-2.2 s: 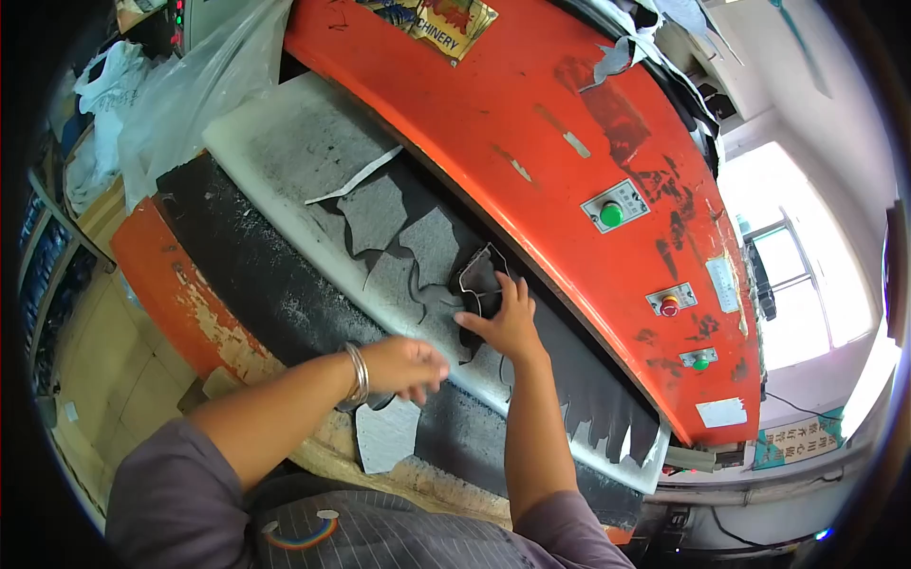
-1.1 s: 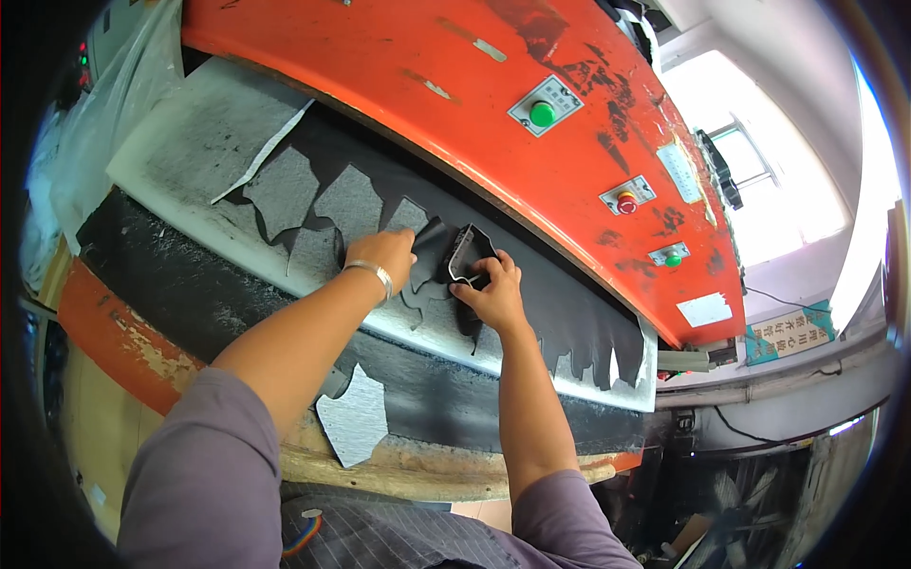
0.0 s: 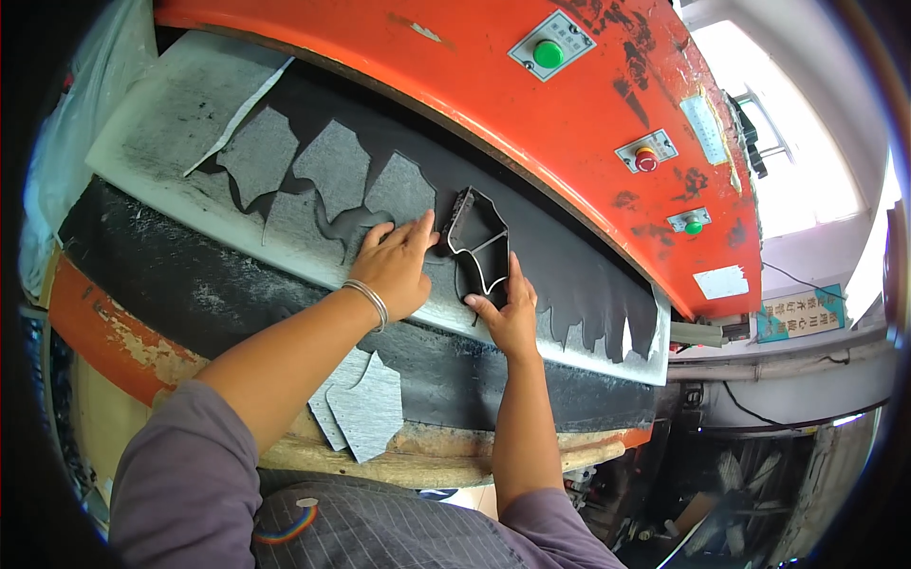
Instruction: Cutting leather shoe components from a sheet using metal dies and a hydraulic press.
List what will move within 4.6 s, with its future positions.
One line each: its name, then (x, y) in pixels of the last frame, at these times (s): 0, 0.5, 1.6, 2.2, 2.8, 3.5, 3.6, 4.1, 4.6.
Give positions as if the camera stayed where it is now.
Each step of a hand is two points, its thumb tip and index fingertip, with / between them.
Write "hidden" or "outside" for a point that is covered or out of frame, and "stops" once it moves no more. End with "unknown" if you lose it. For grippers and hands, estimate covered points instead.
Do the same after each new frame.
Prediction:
metal cutting die with thin crossbar: (477, 240) (473, 241) (474, 244) (494, 252) (494, 252) (494, 252) (494, 252) (479, 324) (553, 321)
sliding press table with white cutting board: (377, 292) (377, 292) (395, 303) (525, 320) (525, 320) (418, 311) (425, 330) stops
left hand: (415, 274)/(423, 212) (409, 271)/(418, 208) (411, 277)/(422, 214) (523, 198)/(518, 183) (507, 413)/(481, 412) (460, 423)/(445, 419) (454, 385)/(444, 383) (478, 264)/(451, 244) (476, 385)/(467, 368)
right hand: (464, 301)/(511, 258) (461, 302)/(508, 259) (464, 303)/(509, 266) (709, 318)/(719, 307) (553, 412)/(568, 381) (493, 463)/(489, 424) (492, 386)/(511, 329) (471, 366)/(486, 324) (534, 346)/(550, 320)

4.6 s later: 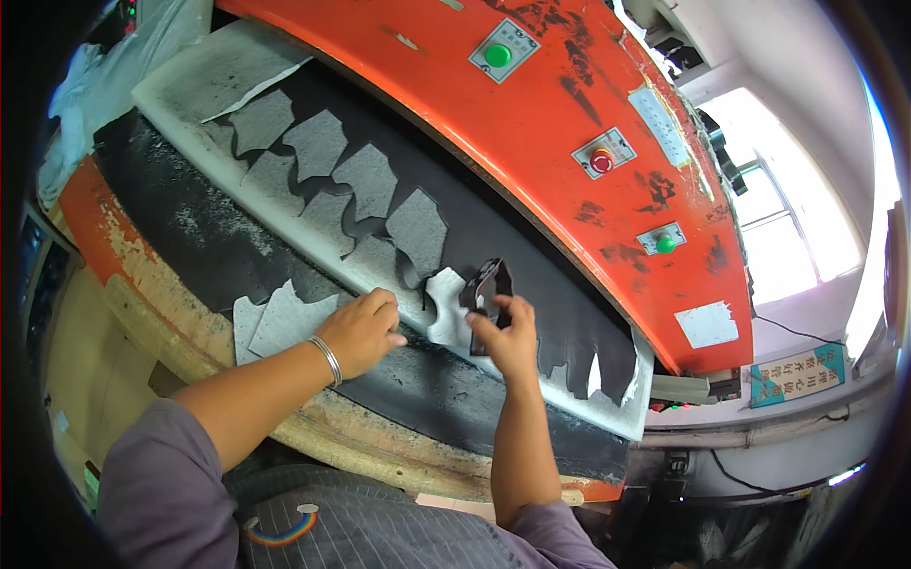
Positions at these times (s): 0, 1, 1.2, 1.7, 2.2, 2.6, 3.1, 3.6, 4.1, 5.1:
metal cutting die with thin crossbar: (488, 294) (490, 268) (478, 268) (481, 264) (483, 270) (490, 249) (490, 249) (490, 249) (490, 249) (529, 312)
cut leather piece with grey backing: (447, 306) (447, 306) (447, 306) (447, 306) (447, 306) (447, 306) (447, 306) (466, 317) (317, 327) (317, 327)
sliding press table with white cutting board: (370, 292) (370, 292) (370, 292) (370, 292) (402, 296) (443, 245) (443, 245) (453, 239) (387, 318) (387, 318)
left hand: (396, 346)/(389, 326) (423, 341)/(455, 308) (417, 276)/(433, 231) (422, 274)/(439, 228) (429, 277)/(443, 230) (451, 189)/(446, 181) (477, 217)/(458, 217) (442, 313)/(433, 288) (409, 252)/(399, 213) (416, 400)/(390, 393)
right hand: (468, 322)/(492, 303) (462, 305)/(515, 280) (453, 308)/(509, 285) (450, 310)/(508, 285) (452, 313)/(507, 288) (580, 282)/(598, 271) (625, 292)/(637, 282) (453, 391)/(472, 364) (465, 337)/(488, 308) (516, 336)/(535, 318)

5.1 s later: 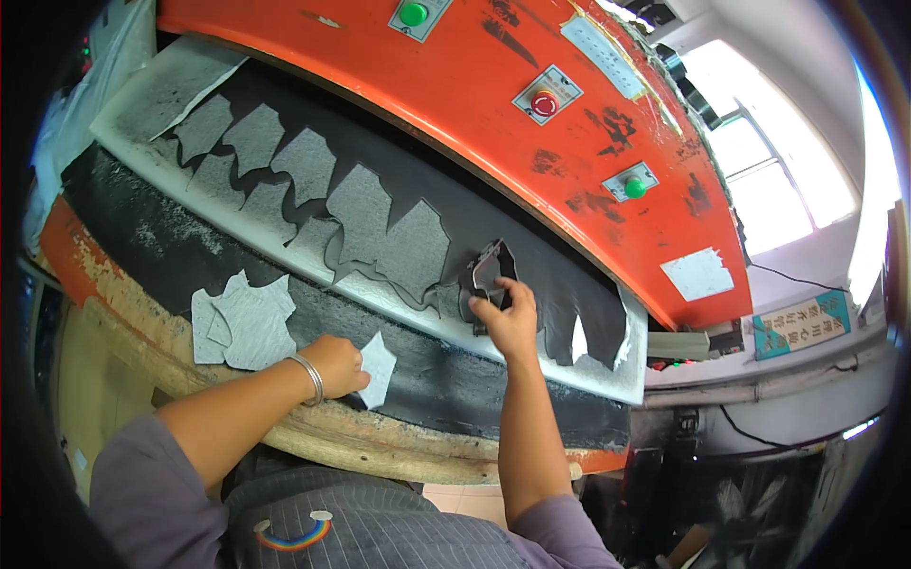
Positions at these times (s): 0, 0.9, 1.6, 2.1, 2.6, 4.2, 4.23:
metal cutting die with thin crossbar: (492, 277) (490, 265) (485, 273) hidden hidden (553, 253) (553, 249)
cut leather piece with grey backing: (374, 370) (379, 298) stops
cut leather piece with grey backing: hidden hidden hidden hidden hidden (495, 357) (505, 335)
sliding press table with white cutting board: (356, 292) (356, 292) (383, 311) (418, 251) stops
left hand: (370, 381)/(346, 376) (450, 283)/(457, 235) (441, 277)/(446, 231) (392, 20)/(368, 49) (463, 367)/(450, 367) (502, 360)/(492, 341) (516, 344)/(507, 321)
right hand: (474, 304)/(497, 283) (476, 316)/(521, 285) (480, 313)/(526, 281) (686, 194)/(714, 194) (443, 413)/(462, 383) (542, 276)/(555, 262) (543, 269)/(556, 255)

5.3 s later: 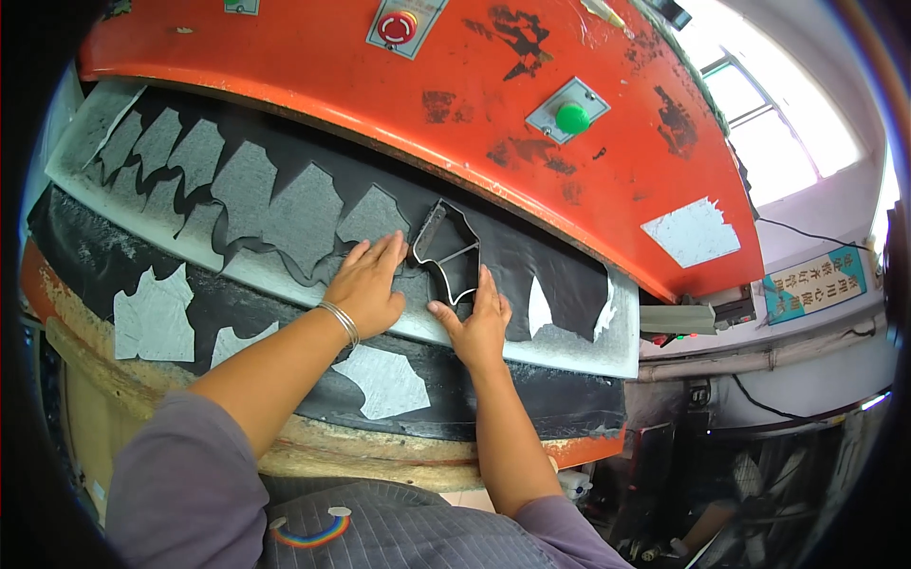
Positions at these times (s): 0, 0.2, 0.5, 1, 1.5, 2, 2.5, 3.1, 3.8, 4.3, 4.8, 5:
metal cutting die with thin crossbar: (447, 252) (446, 258) (446, 258) (446, 258) (446, 258) (441, 284) (484, 450) (491, 461) stops
black cut leather piece: hidden hidden hidden hidden hidden hidden (441, 327) (455, 360) (396, 431) (384, 417) (347, 421) (353, 422)
sliding press table with white cutting board: (320, 299) (297, 298) (297, 298) (297, 298) (347, 267) (330, 328) stops
left hand: (393, 294)/(393, 230) (375, 257)/(367, 203) (174, 37)/(187, 47) (412, 386)/(400, 382) (429, 430)/(424, 435) (418, 255)/(406, 254) (461, 328)/(432, 285) (469, 386)/(436, 375) (412, 456)/(368, 433) (389, 441)/(354, 387) (352, 454)/(304, 413) (357, 453)/(315, 414)
right hand: (428, 309)/(484, 269) (447, 297)/(506, 259) (571, 201)/(605, 192) (413, 441)/(424, 401) (425, 474)/(428, 441) (438, 334)/(462, 296) (492, 481)/(497, 444) (552, 356)/(570, 329) (564, 363)/(584, 339) outside unknown

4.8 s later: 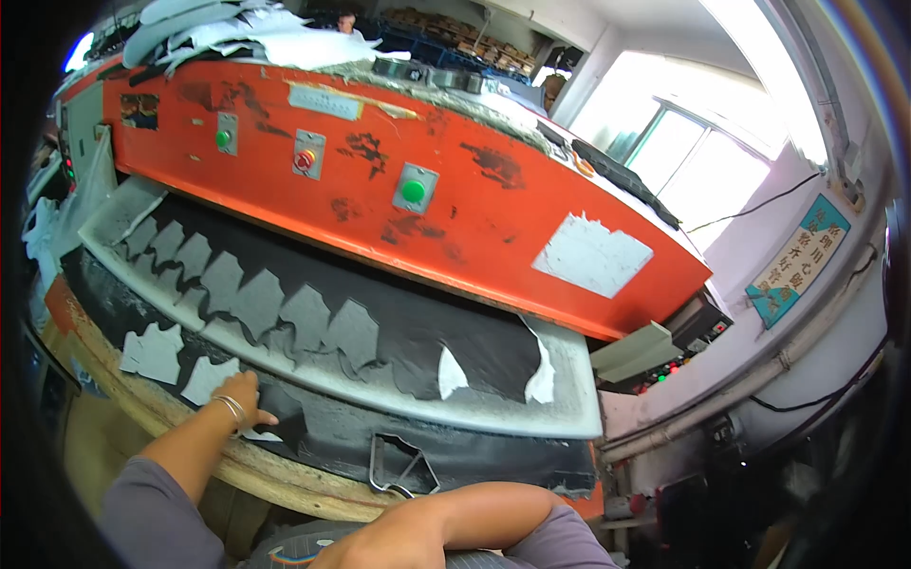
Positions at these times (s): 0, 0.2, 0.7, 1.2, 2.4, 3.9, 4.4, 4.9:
metal cutting die with wide brace: (401, 70) (401, 70) (374, 61) (404, 69) (407, 329) (420, 345) (418, 338) (419, 334)
cut leather piece with grey backing: (209, 378) (209, 378) (209, 378) (188, 356) (201, 358) stops
black cut leather piece: (283, 411) (287, 413) (285, 411) (246, 382) stops
left hand: (275, 425)/(249, 388) (278, 426)/(257, 391) (272, 419)/(254, 390) (230, 380)/(211, 372) (367, 353)/(366, 321) (381, 359)/(384, 340) (375, 367)/(391, 344) (375, 336)/(373, 300)

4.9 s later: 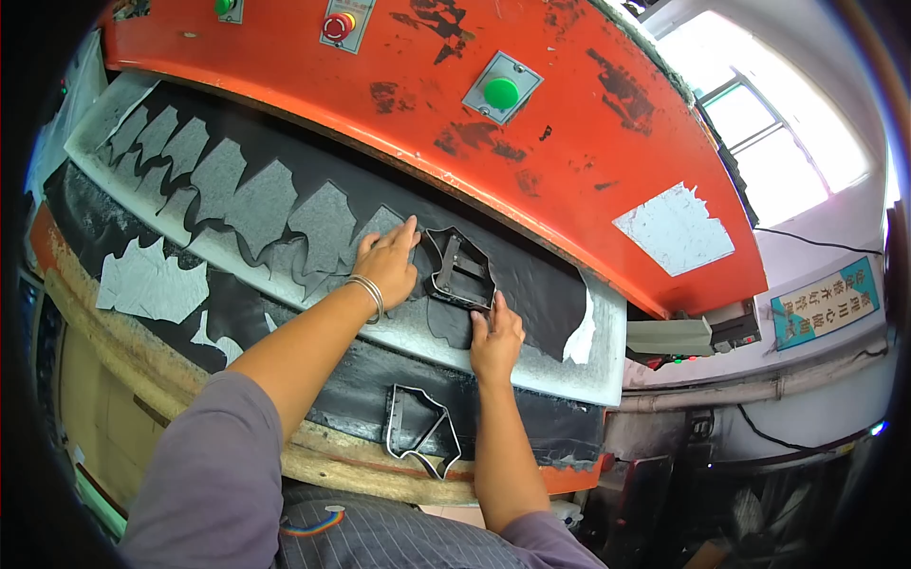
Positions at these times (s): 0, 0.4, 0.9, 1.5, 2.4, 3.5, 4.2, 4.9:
metal cutting die with wide brace: (460, 269) (466, 269) (454, 289) (455, 278) (461, 280) (472, 283) (454, 219) hidden
sliding press table with white cutting board: (310, 304) (310, 304) (310, 304) (310, 304) (310, 304) (310, 304) (310, 304) (348, 219)
left hand: (407, 268)/(409, 219) (400, 283)/(414, 240) (392, 286)/(397, 255) (390, 291)/(399, 265) (401, 297)/(415, 276) (406, 299)/(421, 281) (186, 3)/(156, 12) (388, 348)/(394, 342)
right hand: (473, 318)/(500, 295) (490, 304)/(512, 267) (443, 267)/(434, 263) (474, 290)/(483, 292) (474, 333)/(487, 322) (481, 336)/(491, 326) (488, 147)/(528, 135) (473, 386)/(483, 386)

